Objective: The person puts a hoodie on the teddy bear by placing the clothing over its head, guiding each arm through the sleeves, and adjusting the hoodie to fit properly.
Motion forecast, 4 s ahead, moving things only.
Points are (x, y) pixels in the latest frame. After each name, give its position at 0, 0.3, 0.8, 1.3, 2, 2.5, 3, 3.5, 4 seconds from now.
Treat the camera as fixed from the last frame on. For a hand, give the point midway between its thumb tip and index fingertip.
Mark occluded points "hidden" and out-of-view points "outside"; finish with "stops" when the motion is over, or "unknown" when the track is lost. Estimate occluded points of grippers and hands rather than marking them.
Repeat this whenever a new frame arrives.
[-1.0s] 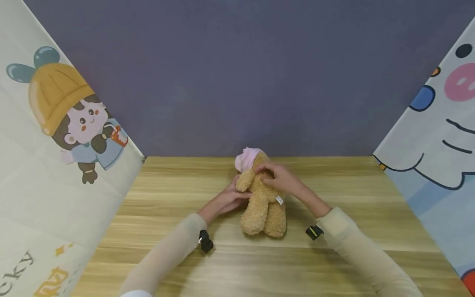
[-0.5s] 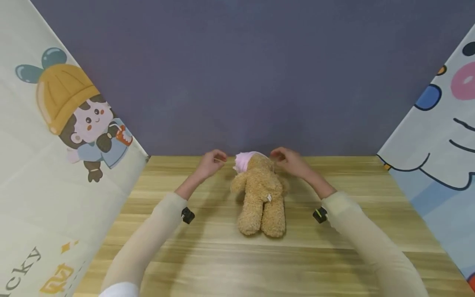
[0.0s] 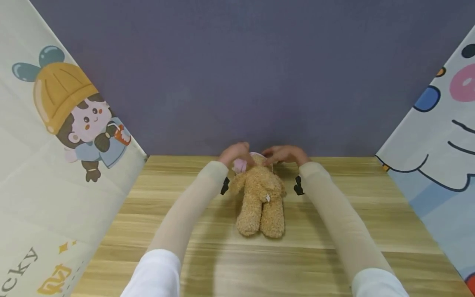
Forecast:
tan plush teddy bear: (260, 188) (256, 189) (247, 188) (250, 183) (252, 184) (253, 185) (253, 186) (248, 190) (247, 193)
small pink hoodie: (243, 163) (250, 160) (249, 158) (250, 157) (252, 157) (253, 158) (255, 159) (248, 166) (243, 167)
left hand: (254, 157) (251, 161) (246, 164) (245, 158) (248, 161) (254, 162) (255, 166) (245, 165) (238, 171)
right hand: (265, 160) (260, 161) (255, 161) (256, 160) (255, 161) (259, 162) (261, 161) (251, 165) (251, 172)

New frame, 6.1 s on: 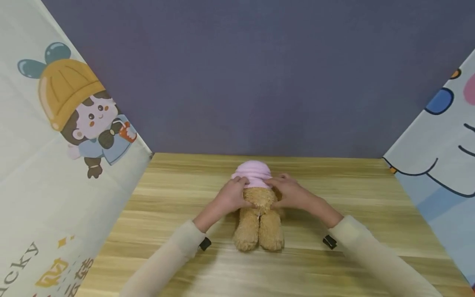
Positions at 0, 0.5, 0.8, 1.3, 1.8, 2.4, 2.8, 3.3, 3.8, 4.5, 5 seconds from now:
tan plush teddy bear: (258, 200) (251, 197) (252, 196) (247, 195) (247, 192) (245, 192) (247, 191) (250, 200) (243, 208) stops
small pink hoodie: (253, 174) (250, 174) (251, 171) (241, 165) (240, 167) (244, 168) (244, 167) (249, 176) (245, 184) (245, 186) (243, 187)
left hand: (254, 196) (244, 193) (248, 191) (253, 179) (248, 184) (244, 173) (241, 166) (248, 170) (239, 178) (234, 182) (237, 187)
right hand: (268, 194) (263, 196) (267, 189) (257, 176) (260, 180) (258, 162) (252, 163) (257, 165) (251, 178) (250, 185) (256, 188)

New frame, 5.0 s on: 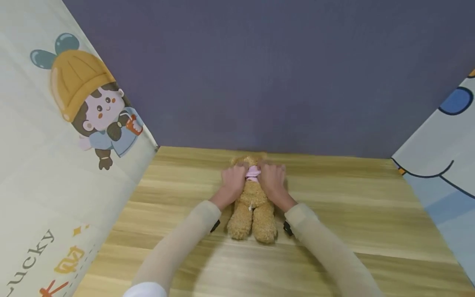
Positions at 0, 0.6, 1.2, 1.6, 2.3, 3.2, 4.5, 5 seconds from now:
tan plush teddy bear: (252, 191) (257, 186) (263, 181) (259, 186) (253, 192) (244, 191) (247, 192) (252, 190)
small pink hoodie: (252, 173) (256, 167) (264, 164) (259, 176) (254, 183) (249, 181) (245, 181) (252, 179)
left hand: (246, 173) (246, 163) (264, 178) (257, 195) (252, 202) (261, 170) (246, 161) (249, 160)
right hand: (264, 173) (266, 163) (271, 181) (266, 196) (266, 203) (244, 198) (255, 200) (263, 202)

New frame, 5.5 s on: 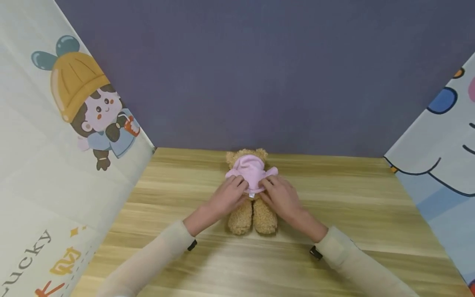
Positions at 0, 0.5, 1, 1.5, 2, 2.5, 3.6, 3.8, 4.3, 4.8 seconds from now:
left hand: (248, 193) (246, 197) (246, 198) (249, 186) (245, 198) (248, 205) (244, 160) (248, 159) (228, 169) (241, 177)
right hand: (261, 191) (260, 201) (263, 203) (261, 192) (258, 205) (258, 195) (252, 195) (251, 197) (257, 198) (269, 193)

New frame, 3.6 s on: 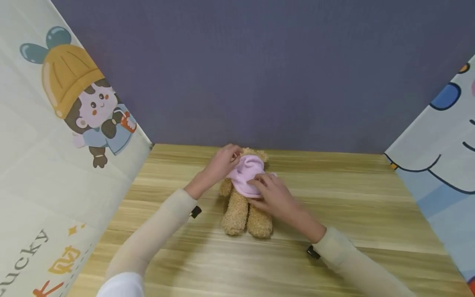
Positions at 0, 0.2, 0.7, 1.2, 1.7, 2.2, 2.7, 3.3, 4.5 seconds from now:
tan plush teddy bear: (248, 187) (247, 188) (249, 188) (253, 186) (256, 188) (260, 187) (262, 187) (264, 187) (266, 186)
small pink hoodie: (247, 175) (248, 176) (250, 176) (257, 173) (265, 172) (256, 171) (258, 172) (261, 172) (264, 178)
left hand: (244, 158) (248, 157) (228, 166) (240, 175) (260, 173) (243, 177) (247, 184) (257, 183) (257, 185)
right hand: (252, 193) (251, 195) (257, 196) (269, 191) (274, 186) (278, 167) (275, 175) (276, 180) (277, 184)

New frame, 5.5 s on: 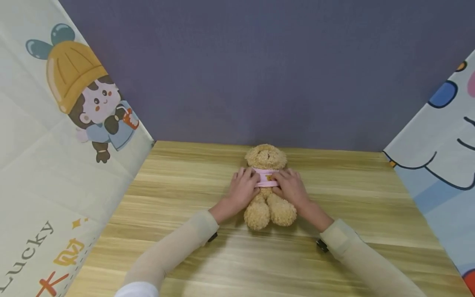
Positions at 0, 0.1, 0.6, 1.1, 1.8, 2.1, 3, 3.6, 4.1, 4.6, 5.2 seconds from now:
tan plush teddy bear: (267, 184) (268, 184) (271, 177) (272, 175) (263, 189) (264, 189) (264, 189) (265, 189) (267, 189) (271, 180) (270, 180)
small pink hoodie: (266, 177) (267, 177) (269, 169) (271, 167) (263, 183) (263, 182) (263, 180) (258, 178) (252, 172) (257, 169) (255, 172)
left hand: (261, 186) (261, 186) (264, 178) (267, 174) (257, 192) (255, 188) (255, 187) (241, 187) (249, 183) (255, 175) (255, 182)
right hand: (276, 183) (276, 181) (278, 168) (279, 168) (274, 191) (276, 189) (277, 192) (273, 190) (261, 178) (262, 177) (262, 173)

